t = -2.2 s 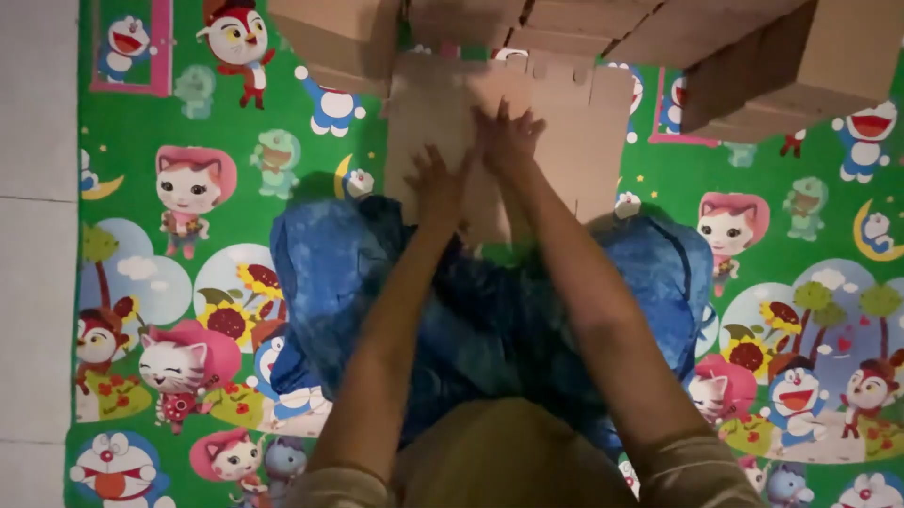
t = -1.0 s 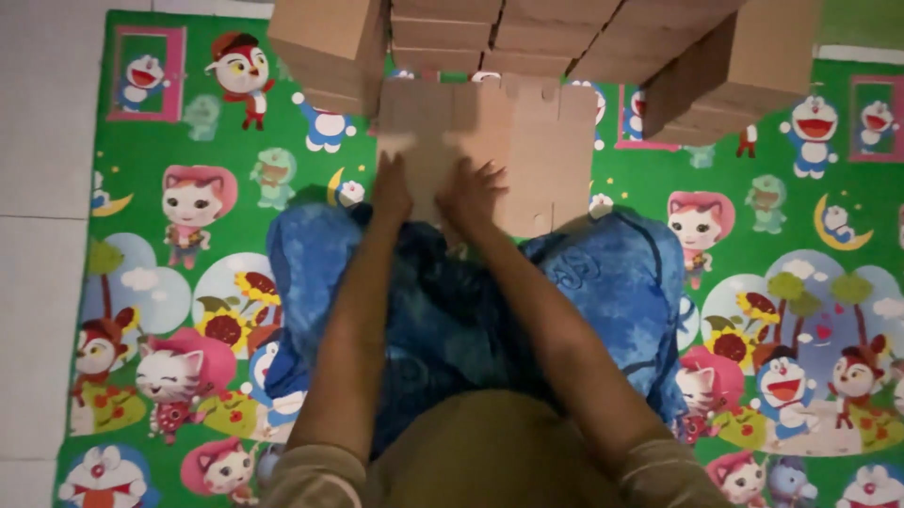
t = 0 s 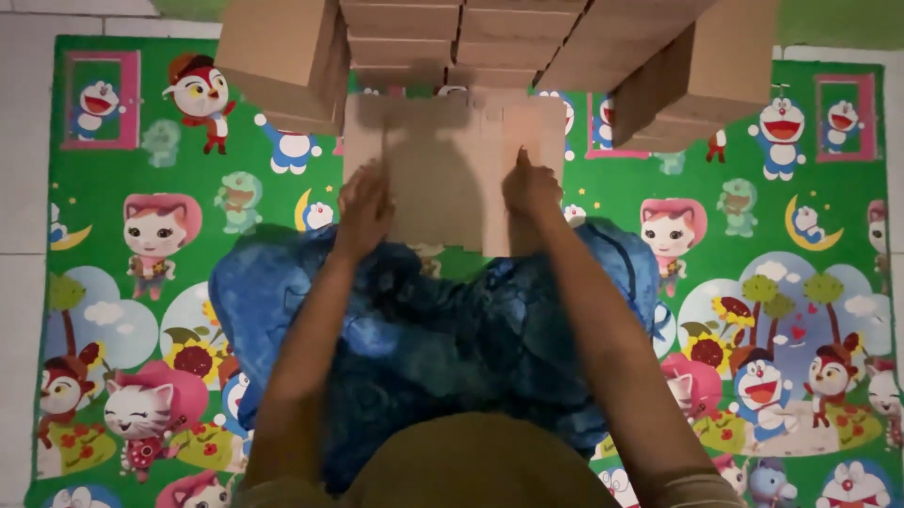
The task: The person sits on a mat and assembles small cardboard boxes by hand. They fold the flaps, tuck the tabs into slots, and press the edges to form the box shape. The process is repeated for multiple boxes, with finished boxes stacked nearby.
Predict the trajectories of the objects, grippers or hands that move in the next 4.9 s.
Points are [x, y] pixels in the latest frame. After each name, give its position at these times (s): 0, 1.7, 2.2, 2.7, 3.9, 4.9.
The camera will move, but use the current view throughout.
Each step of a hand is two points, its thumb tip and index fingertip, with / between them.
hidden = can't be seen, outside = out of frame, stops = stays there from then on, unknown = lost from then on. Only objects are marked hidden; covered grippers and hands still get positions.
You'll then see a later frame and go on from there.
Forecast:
flat brown cardboard box blank: [455, 175] [455, 166] [460, 171] [462, 184] [458, 179] [485, 182]
left hand: [392, 205]/[389, 172] [379, 196]/[395, 166] [396, 209]/[404, 173] [407, 188]/[407, 182] [400, 202]/[372, 182] [506, 202]/[487, 166]
right hand: [521, 173]/[520, 151] [513, 172]/[509, 148] [517, 175]/[510, 151] [511, 168]/[509, 140] [510, 171]/[510, 147] [512, 197]/[501, 135]

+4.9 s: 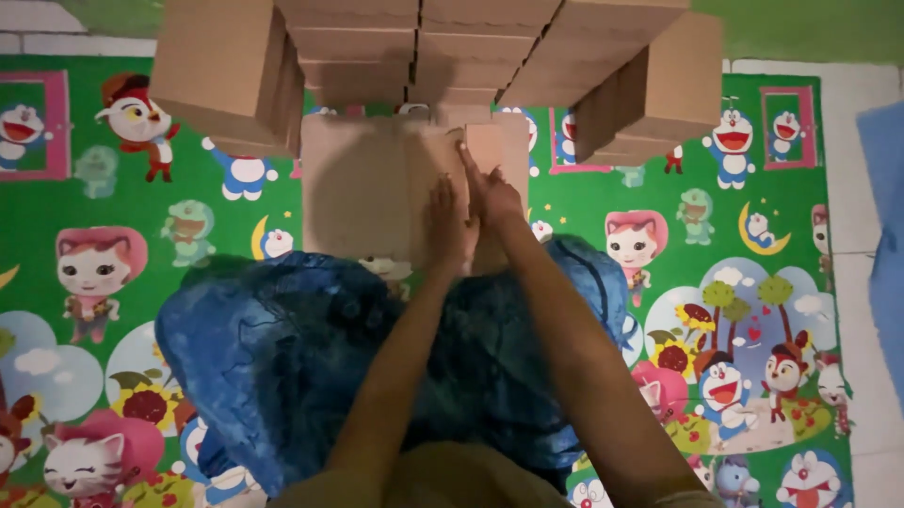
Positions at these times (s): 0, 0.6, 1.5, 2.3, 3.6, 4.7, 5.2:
flat brown cardboard box blank: [452, 195] [446, 191] [453, 198] [454, 199] [461, 187] [458, 180] [463, 179]
left hand: [474, 213]/[453, 178] [472, 220]/[456, 180] [460, 170]/[460, 139] [476, 266]/[469, 231] [464, 195]/[457, 165] [428, 257]/[424, 239] [443, 275]/[433, 246]
right hand: [480, 207]/[466, 147] [471, 211]/[464, 169] [471, 205]/[473, 188] [470, 195]/[460, 179] [470, 171]/[464, 168] [482, 185]/[480, 159] [483, 199]/[486, 177]

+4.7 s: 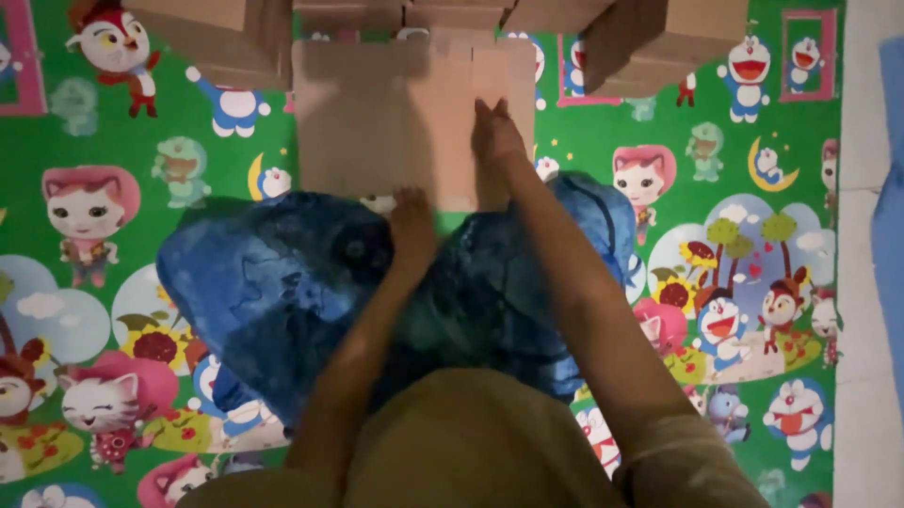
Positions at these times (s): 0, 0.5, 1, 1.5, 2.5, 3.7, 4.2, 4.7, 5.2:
flat brown cardboard box blank: [455, 127] [460, 126] [430, 134] [421, 137] [433, 136] [436, 137] [437, 139] [431, 130] [430, 129]
left hand: [422, 208]/[419, 189] [437, 228]/[427, 197] [442, 229]/[439, 211] [450, 231]/[448, 183] [473, 165]/[471, 146] [473, 204]/[484, 166] [454, 207]/[467, 181] [437, 222]/[460, 175] [441, 207]/[456, 175]
right hand: [480, 133]/[479, 104] [481, 148]/[485, 125] [460, 187]/[498, 139] [515, 191]/[501, 170] [489, 211]/[509, 177] [490, 216]/[491, 167] [491, 194]/[527, 169] [486, 198]/[477, 162] [480, 188]/[506, 157]

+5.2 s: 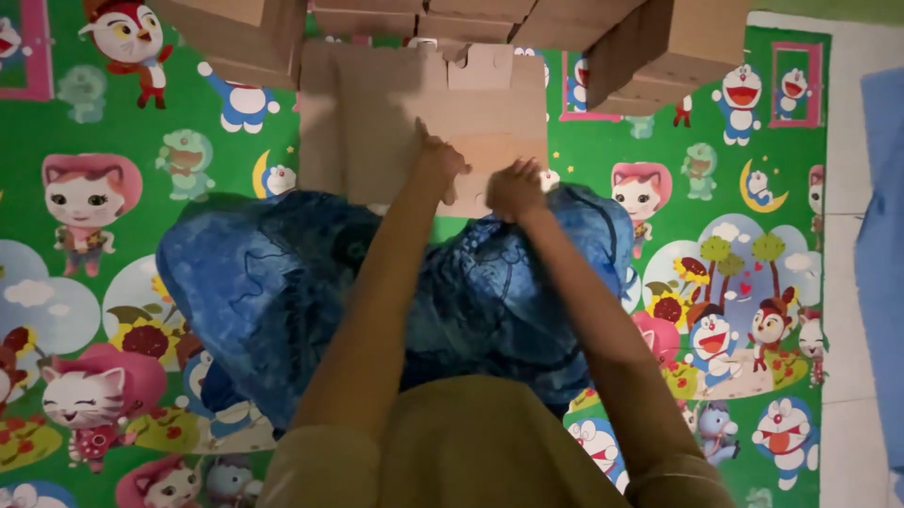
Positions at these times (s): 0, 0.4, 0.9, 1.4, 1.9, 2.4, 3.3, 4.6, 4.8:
left hand: [451, 204]/[465, 173] [472, 161]/[457, 162] [458, 149]/[450, 132] [453, 139]/[443, 144] [447, 151]/[441, 158] [453, 149]/[438, 154] [387, 199]/[406, 158] [389, 151]/[394, 148] [386, 148]/[389, 151]
right hand: [488, 187]/[515, 158] [466, 210]/[478, 152] [460, 205]/[471, 152] [440, 206]/[445, 165] [445, 202]/[453, 168] [426, 207]/[435, 181] [424, 217]/[414, 173] [409, 229]/[396, 178] [423, 227]/[413, 177]

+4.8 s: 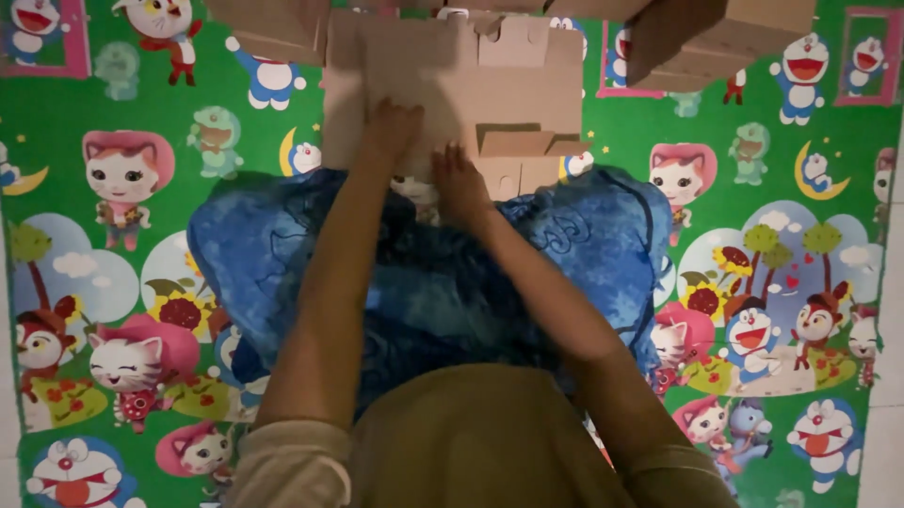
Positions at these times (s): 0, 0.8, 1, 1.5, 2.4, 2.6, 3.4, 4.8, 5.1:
flat brown cardboard box blank: [466, 102] [465, 98] [463, 97] [460, 93] [456, 94] [459, 90] [451, 88] [464, 97] [461, 84]
left hand: [407, 117]/[409, 120] [407, 118]/[409, 122] [407, 137]/[410, 138] [397, 168]/[396, 163] [393, 167]/[392, 171] [393, 155]/[390, 161] [344, 132]/[346, 117] [362, 125]/[357, 118] [354, 128]/[350, 109]
right hand: [442, 200]/[433, 148] [426, 190]/[411, 146] [427, 187]/[409, 145] [429, 183]/[404, 146] [433, 198]/[397, 144] [436, 197]/[394, 140] [414, 168]/[395, 137] [394, 162]/[401, 172] [387, 174]/[380, 137]

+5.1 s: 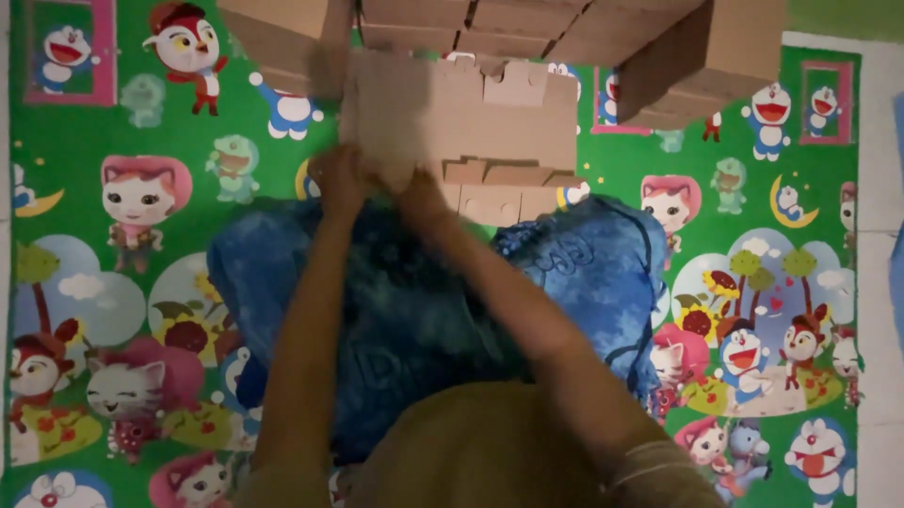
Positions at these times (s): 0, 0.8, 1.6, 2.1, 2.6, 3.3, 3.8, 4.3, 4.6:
flat brown cardboard box blank: [460, 124] [463, 137] [455, 130] [447, 119] [447, 118] [449, 117] [435, 129] [438, 124] [442, 119]
left hand: [361, 164]/[358, 146] [375, 148]/[389, 137] [503, 128]/[501, 106] [477, 96]/[483, 69] [476, 94]/[488, 70] [500, 77]/[502, 74] [505, 87]/[496, 109] [491, 169]/[500, 146] [504, 173]/[502, 147]
right hand: [390, 206]/[385, 172] [505, 144]/[501, 126] [544, 113]/[572, 89] [528, 158]/[547, 125] [534, 170]/[547, 124] [540, 149]/[544, 136] [527, 159]/[541, 137] [527, 156]/[539, 134] [514, 162]/[538, 132]

